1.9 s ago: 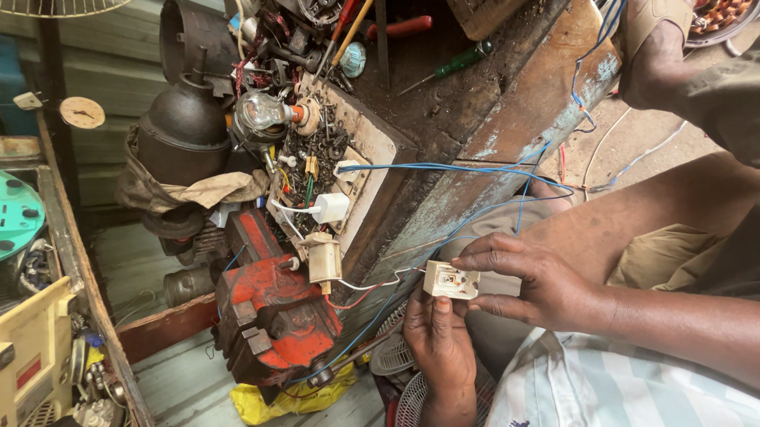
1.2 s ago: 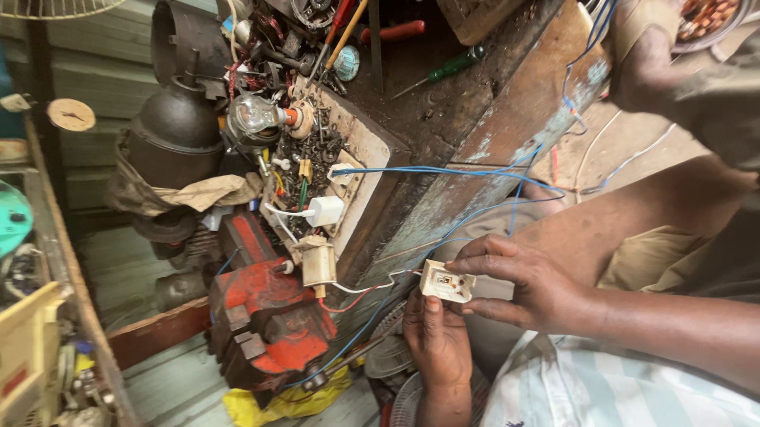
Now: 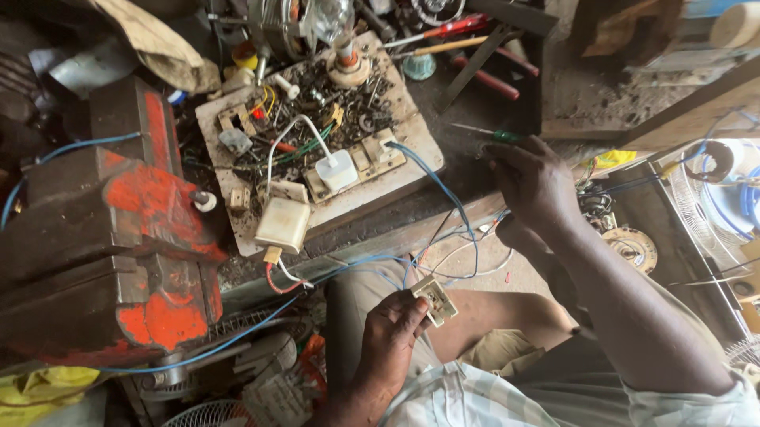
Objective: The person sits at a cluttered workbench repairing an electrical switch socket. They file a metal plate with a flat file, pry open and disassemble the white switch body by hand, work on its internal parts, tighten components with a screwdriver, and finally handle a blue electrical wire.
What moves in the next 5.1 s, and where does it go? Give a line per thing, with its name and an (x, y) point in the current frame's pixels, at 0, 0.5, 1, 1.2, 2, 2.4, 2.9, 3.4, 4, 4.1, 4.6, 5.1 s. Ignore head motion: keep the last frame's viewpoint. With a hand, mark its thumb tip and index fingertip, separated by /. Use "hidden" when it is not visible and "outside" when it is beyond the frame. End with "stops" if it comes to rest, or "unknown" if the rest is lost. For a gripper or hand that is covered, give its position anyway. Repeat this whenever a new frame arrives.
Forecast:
off-white plastic switch body: (435, 300) (432, 290) (449, 296) (466, 304) (462, 307) (462, 308) (462, 313) (462, 314) (460, 318) (460, 316) (458, 315) (453, 314)
left hand: (420, 304)/(425, 297) (419, 291)/(424, 289) (436, 299)/(440, 296) (456, 308)/(462, 308) (454, 309)/(462, 305) (457, 312)/(464, 310) (457, 317)/(463, 321) (456, 319)/(462, 320) (457, 319)/(462, 326) (455, 320)/(462, 321) (455, 317)/(460, 322) (449, 313)/(460, 316)
right hand: (495, 165)/(488, 149) (482, 152)/(483, 145) (496, 294)/(484, 282) (503, 311)/(494, 304) (487, 325)/(471, 311) (483, 325)/(466, 313) (479, 327)/(467, 316) (479, 328)/(468, 316) (471, 328)/(464, 316) (470, 327)/(463, 315) (471, 330)/(456, 315) (468, 328)/(455, 313)

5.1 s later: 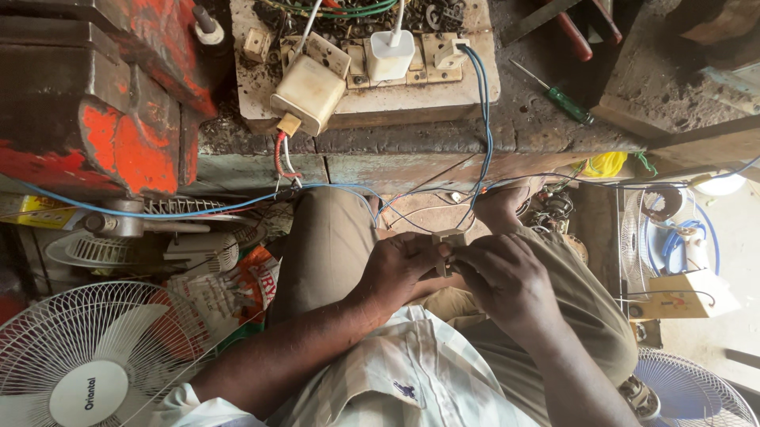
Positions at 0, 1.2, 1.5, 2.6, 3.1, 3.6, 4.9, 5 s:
green-handled screwdriver: (553, 94) (592, 110) (603, 254) (512, 286) (509, 281) (517, 274) (498, 279) (493, 286)
left hand: (443, 250)/(449, 256) (435, 242)/(435, 245) (438, 247)/(441, 245) (444, 259)/(445, 257) (443, 259)/(445, 258) (444, 261)/(443, 265) stops
right hand: (462, 267)/(457, 249) (609, 151)/(617, 134) (627, 262)/(677, 267) (520, 296)/(555, 277) (521, 290)/(561, 270) (533, 280)/(576, 253) (505, 287)/(549, 263) (498, 297)/(538, 276)

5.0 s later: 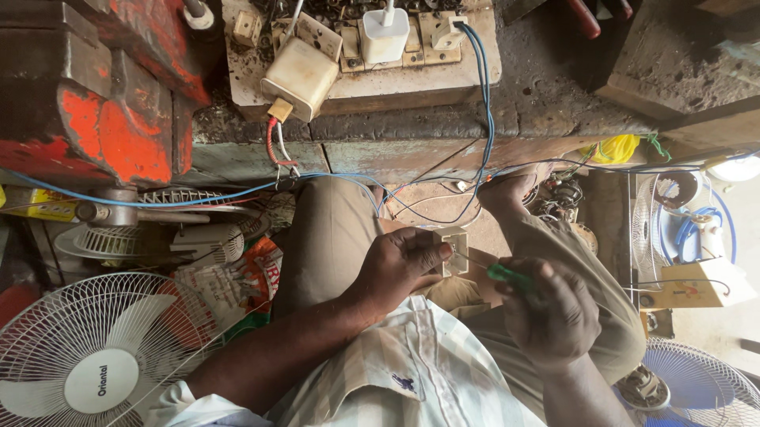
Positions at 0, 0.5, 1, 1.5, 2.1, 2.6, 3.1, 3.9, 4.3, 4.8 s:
off-white plastic switch body: (454, 253) (452, 253) (449, 253) (447, 252) (442, 251) (437, 248) (433, 249) (402, 253) stops
green-handled screwdriver: (498, 272) (490, 281) (488, 276) (486, 269) (480, 272) (476, 273) (470, 273) (428, 273) (423, 269) (419, 267)
left hand: (442, 251)/(443, 251) (441, 253)/(442, 253) (441, 250)/(441, 254) (438, 252)/(439, 252) (435, 250)/(435, 250) (434, 249)/(430, 250) (428, 250)/(424, 253) (399, 251)/(401, 246) (399, 252)/(400, 248) (397, 253)/(397, 251)
right hand: (504, 283)/(545, 261) (496, 302)/(527, 275) (497, 290)/(518, 266) (499, 278)/(524, 242) (484, 289)/(502, 267) (475, 296)/(487, 275) (467, 293)/(476, 274) (446, 303)/(441, 289) (442, 304)/(437, 284) (438, 306)/(435, 290)

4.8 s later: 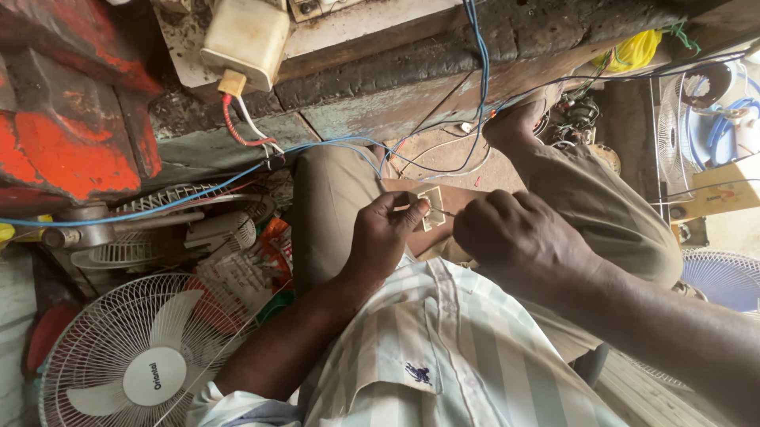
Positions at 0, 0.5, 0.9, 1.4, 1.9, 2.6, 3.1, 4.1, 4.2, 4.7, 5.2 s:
right hand: (479, 251)/(475, 235) (475, 253)/(465, 231) (468, 239)/(465, 218) (465, 233)/(473, 223) (475, 245)/(474, 232) (460, 234)/(473, 223) (475, 245)/(467, 222) (474, 234)/(469, 215) (464, 226)/(478, 219) (492, 228)/(483, 208) (490, 225)/(479, 210)

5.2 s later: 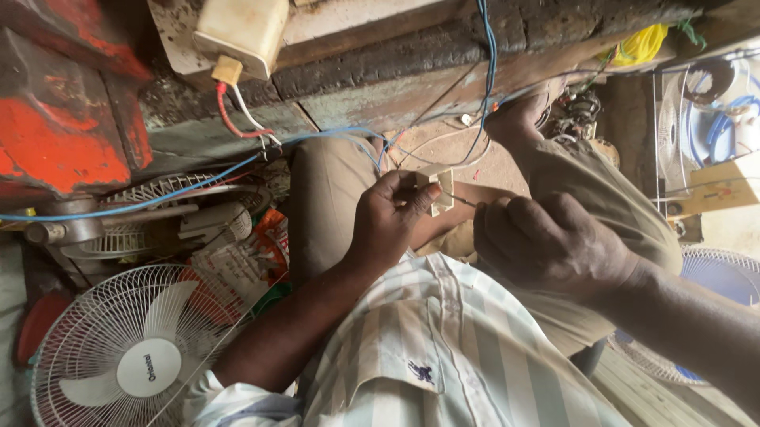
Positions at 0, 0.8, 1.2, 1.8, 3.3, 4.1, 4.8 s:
off-white plastic switch body: (438, 191) (424, 183) (431, 181) (436, 182) (430, 190) (458, 166) (511, 213)
green-handled screwdriver: (475, 206) (483, 227) (480, 219) (484, 217) (470, 229) (481, 214) (546, 219)
left hand: (436, 191)/(429, 189) (407, 167)/(412, 180) (415, 166)/(420, 174) (420, 165)/(424, 175) (418, 177)/(425, 180) (447, 170)/(444, 163) (524, 248)/(534, 188)
right hand: (502, 226)/(491, 211) (492, 248)/(470, 212) (493, 245)/(464, 213) (497, 247)/(472, 213) (469, 257)/(456, 220) (497, 233)/(485, 214) (521, 233)/(508, 210)

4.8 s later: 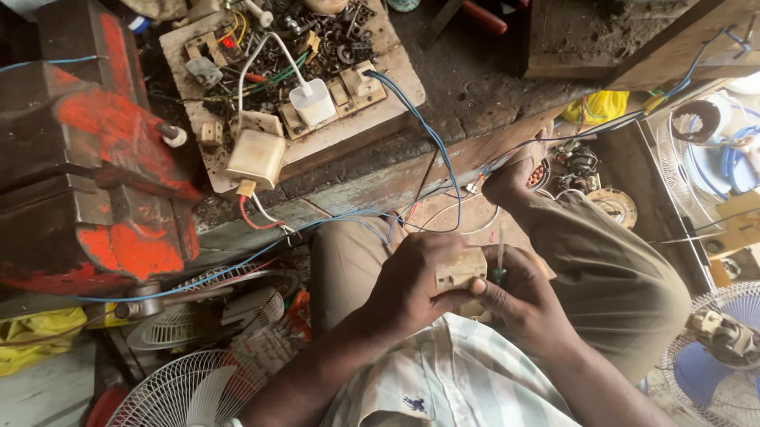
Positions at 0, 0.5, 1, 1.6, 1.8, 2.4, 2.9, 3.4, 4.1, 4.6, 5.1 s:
off-white plastic switch body: (461, 269) (454, 252) (445, 247) (448, 252) (450, 255) (445, 249) (443, 248) (442, 254) (435, 251) (437, 253) (443, 257)
green-handled screwdriver: (498, 272) (492, 258) (481, 258) (485, 260) (486, 261) (487, 255) (481, 254) (480, 258) (475, 257) (477, 261) (479, 262)
left hand: (472, 296)/(458, 247) (449, 265)/(441, 231) (438, 255)/(432, 227) (438, 276)/(439, 236) (440, 279)/(439, 240) (441, 268)/(438, 231) (438, 264)/(437, 236) (441, 278)/(436, 236) (434, 270)/(428, 236) (433, 268)/(435, 238) (440, 283)/(436, 237)
right hand: (477, 286)/(469, 267) (474, 265)/(469, 251) (460, 265)/(456, 242) (459, 259)/(466, 237) (461, 258)/(467, 241) (462, 255)/(466, 244) (457, 257)/(464, 243) (450, 266)/(462, 249) (452, 262)/(453, 247) (450, 269)/(460, 245) (450, 269)/(462, 240)

